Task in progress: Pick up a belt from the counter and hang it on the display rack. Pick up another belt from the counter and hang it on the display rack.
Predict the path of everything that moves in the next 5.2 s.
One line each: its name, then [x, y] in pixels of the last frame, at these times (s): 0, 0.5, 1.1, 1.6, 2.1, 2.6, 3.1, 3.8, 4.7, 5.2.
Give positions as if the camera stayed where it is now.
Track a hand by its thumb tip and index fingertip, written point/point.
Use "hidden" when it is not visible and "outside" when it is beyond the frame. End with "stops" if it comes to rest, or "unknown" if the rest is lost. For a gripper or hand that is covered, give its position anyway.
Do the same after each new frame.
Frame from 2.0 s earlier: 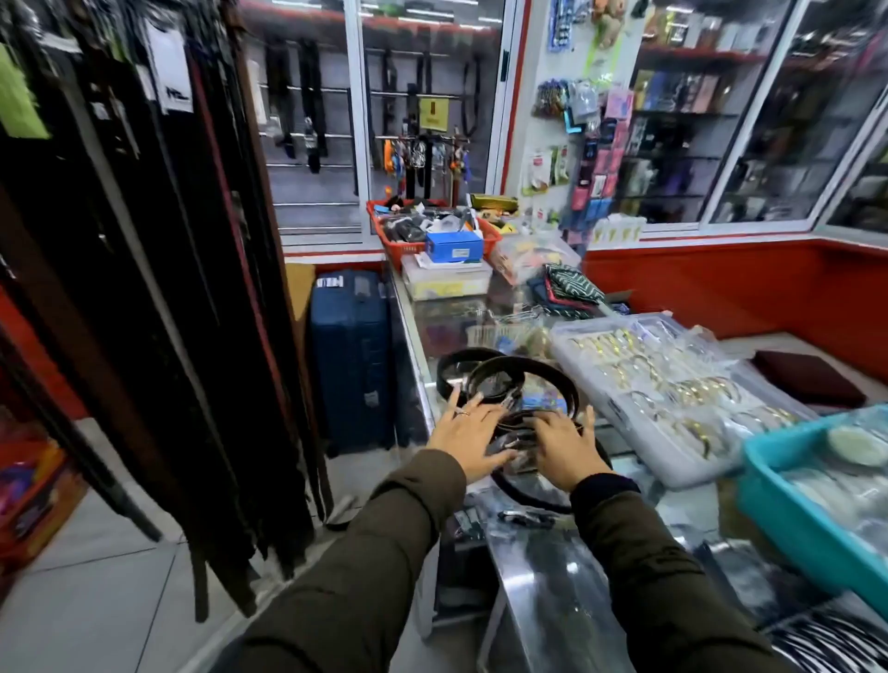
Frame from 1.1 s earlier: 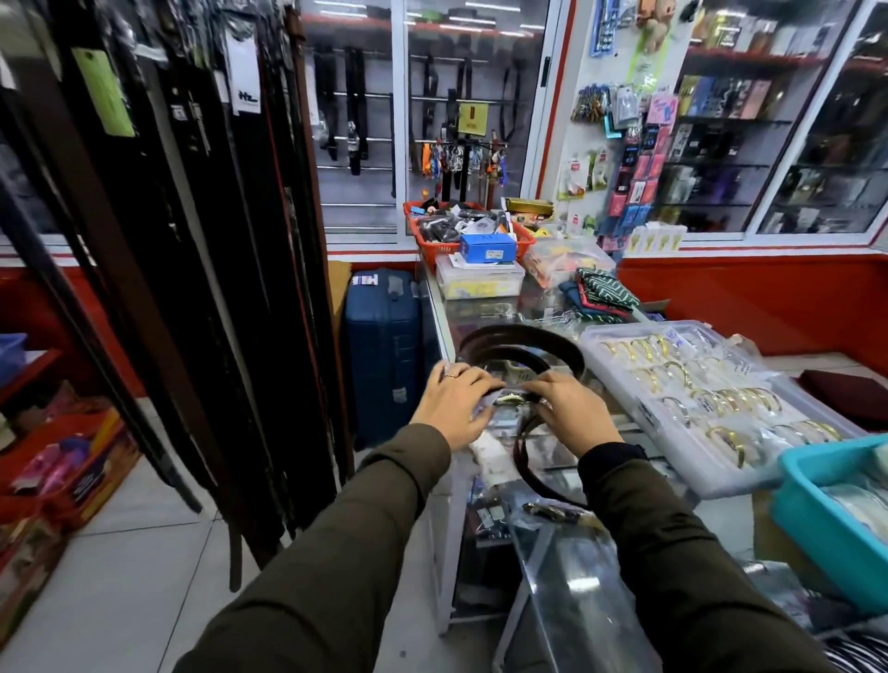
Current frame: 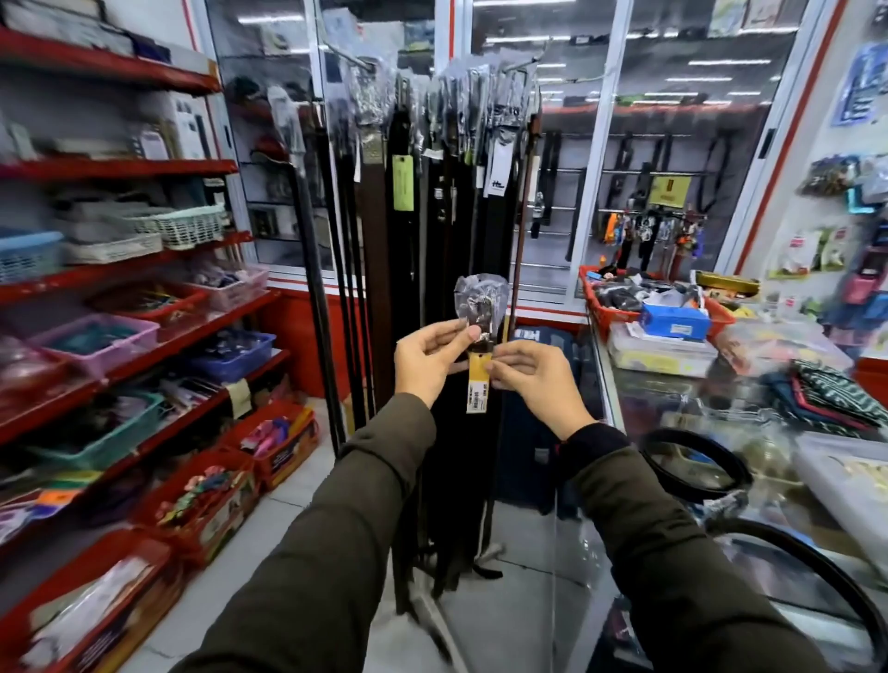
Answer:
dark belt with yellow barcode tag: [475, 444] [395, 352] [362, 274] [358, 276] [378, 289] [368, 308] stops
dark belt with yellow and white tag: [794, 590] [794, 590] [794, 590] [794, 590] [794, 590] [794, 590] [794, 590] [795, 606] [589, 538] [476, 490]
left hand: [473, 334]/[468, 325] [385, 257]/[385, 249] [325, 114]/[330, 117] [320, 112]/[327, 115] [348, 145]/[347, 142] [444, 266]/[439, 233] [622, 452]/[624, 417] [724, 643]/[727, 616] [547, 468]/[538, 454] [476, 404]/[472, 386]
right hand: [490, 367]/[491, 357] [404, 239]/[405, 232] [347, 101]/[350, 98] [344, 100]/[349, 99] [378, 147]/[376, 133] [481, 267]/[491, 230] [652, 468]/[656, 427] outside/[767, 668] [564, 497]/[568, 480] [495, 431]/[495, 408]

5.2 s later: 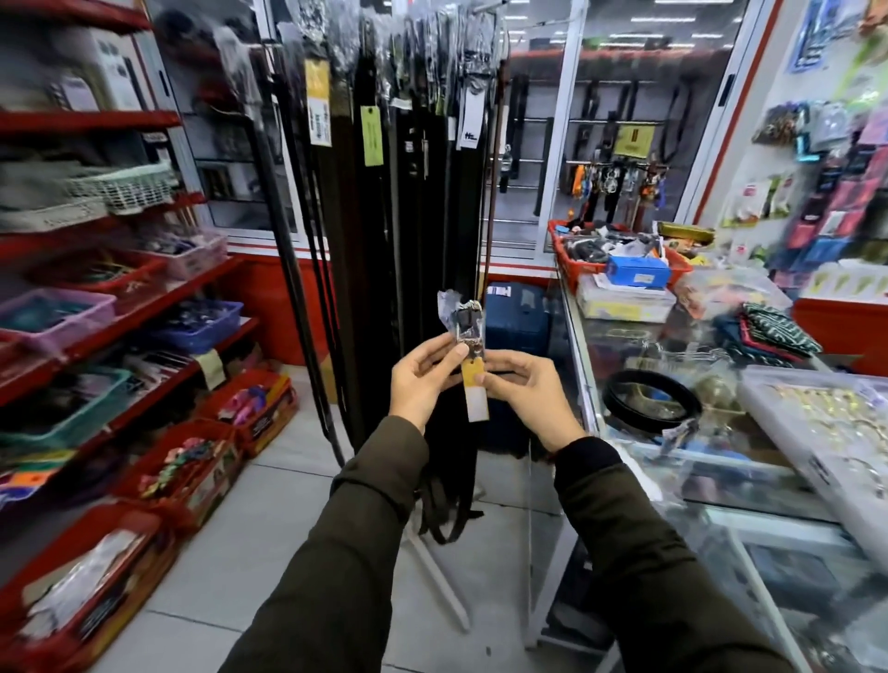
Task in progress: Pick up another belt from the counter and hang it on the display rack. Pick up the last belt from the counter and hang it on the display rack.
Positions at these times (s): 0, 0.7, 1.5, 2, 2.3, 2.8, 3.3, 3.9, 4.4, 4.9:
dark belt with yellow and white tag: [463, 433] [365, 280] [331, 225] [341, 239] [355, 258] stops
black belt with small orange tag: [651, 401] [651, 401] [651, 401] [651, 401] [651, 401] [651, 401] [653, 397] [634, 404] [574, 392] [523, 358]
left hand: [461, 355]/[455, 339] [337, 141]/[339, 136] [284, 40]/[290, 46] [313, 96]/[296, 72] [395, 191]/[380, 143] [560, 355]/[558, 315] [696, 442]/[662, 406] [619, 417]/[624, 409] [562, 335]/[539, 323] [530, 262]/[512, 257]
right hand: [479, 378]/[478, 358] [357, 141]/[362, 124] [310, 46]/[317, 38] [354, 94]/[349, 81] [426, 190]/[438, 150] [596, 356]/[611, 320] [686, 458]/[688, 408] [665, 430]/[656, 419] [578, 368]/[588, 365] [533, 299]/[539, 283]

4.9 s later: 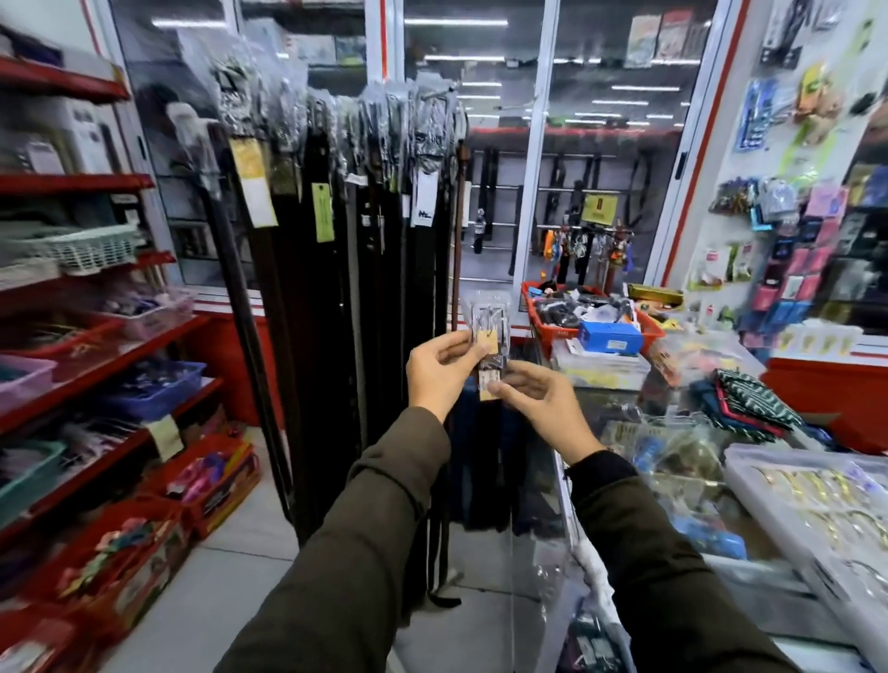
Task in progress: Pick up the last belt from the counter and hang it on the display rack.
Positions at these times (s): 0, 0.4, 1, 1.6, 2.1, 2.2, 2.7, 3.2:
black belt with small orange tag: [486, 451] [446, 382] [454, 307] [436, 297] stops
left hand: [488, 347]/[471, 338] [446, 256]/[441, 248] [455, 139]/[447, 135] [435, 161]/[425, 122] [427, 182]/[423, 128] [427, 181]/[423, 129] [297, 151]/[280, 81] [235, 180]/[227, 122]
right hand: [492, 388]/[500, 368] [462, 280]/[467, 266] [471, 166]/[473, 163] [473, 183]/[491, 136] [446, 200]/[451, 145] [443, 202]/[449, 150] [358, 190]/[365, 126] [262, 198]/[257, 137]

